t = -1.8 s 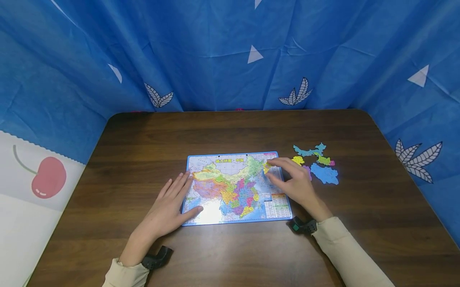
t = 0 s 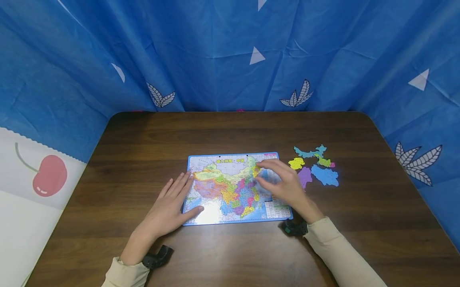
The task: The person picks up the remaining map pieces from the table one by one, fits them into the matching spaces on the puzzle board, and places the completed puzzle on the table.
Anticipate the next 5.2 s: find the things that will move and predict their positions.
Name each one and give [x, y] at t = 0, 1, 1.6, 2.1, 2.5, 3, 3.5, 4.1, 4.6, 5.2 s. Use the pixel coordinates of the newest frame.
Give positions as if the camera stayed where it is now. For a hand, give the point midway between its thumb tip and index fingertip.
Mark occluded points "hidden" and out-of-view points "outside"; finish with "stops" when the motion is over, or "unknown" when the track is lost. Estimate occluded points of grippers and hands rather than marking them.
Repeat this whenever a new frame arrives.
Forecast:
small yellow map piece: [256, 171] [253, 174] [252, 174] [251, 176] [249, 179] [247, 183] [247, 183] [244, 177] [237, 179] [238, 177]
right hand: [257, 175] [253, 176] [252, 177] [250, 179] [248, 182] [247, 187] [248, 187] [242, 179] stops

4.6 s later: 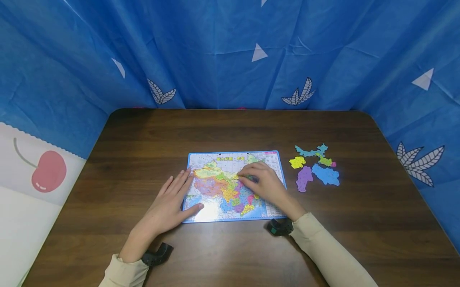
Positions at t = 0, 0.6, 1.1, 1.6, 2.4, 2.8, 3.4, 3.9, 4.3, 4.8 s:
small yellow map piece: [238, 177] [239, 176] [243, 176] [245, 179] stops
right hand: [238, 179] [240, 177] [245, 177] [247, 178] [248, 180] stops

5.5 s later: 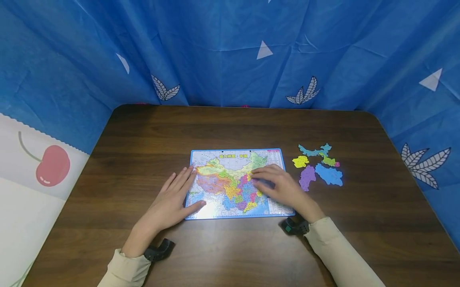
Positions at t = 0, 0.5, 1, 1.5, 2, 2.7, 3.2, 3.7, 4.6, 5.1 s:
right hand: [253, 183] [261, 183] [267, 183] [274, 181] [282, 176] [292, 169] [298, 167] [299, 168] stops

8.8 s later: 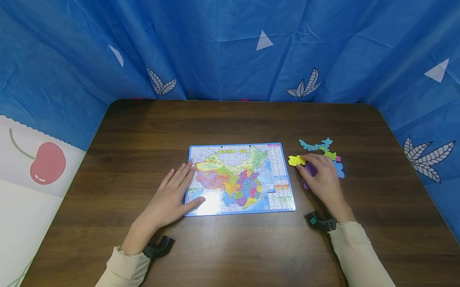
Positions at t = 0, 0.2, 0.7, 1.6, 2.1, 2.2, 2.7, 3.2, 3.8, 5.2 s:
large yellow map piece: [297, 160] [297, 160] [296, 159] [296, 159] [295, 159] [295, 159] [294, 158] [291, 159] [288, 165] [287, 162]
right hand: [302, 164] [302, 164] [302, 163] [301, 162] [301, 162] [301, 162] [299, 161] [296, 161] [291, 167] [289, 166]

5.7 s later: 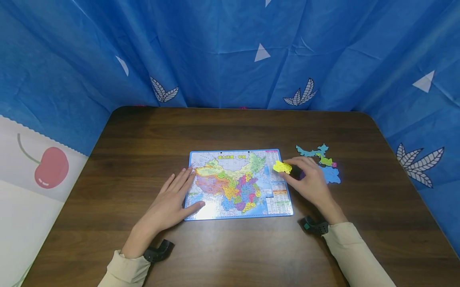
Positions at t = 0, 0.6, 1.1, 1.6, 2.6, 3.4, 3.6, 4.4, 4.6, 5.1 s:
large yellow map piece: [282, 167] [277, 165] [272, 164] [265, 163] [252, 165] [242, 168] [240, 169] [235, 172] [233, 173] [229, 176]
right hand: [284, 170] [280, 168] [273, 167] [266, 166] [253, 168] [242, 171] [240, 172] [233, 175] [231, 176] [228, 179]

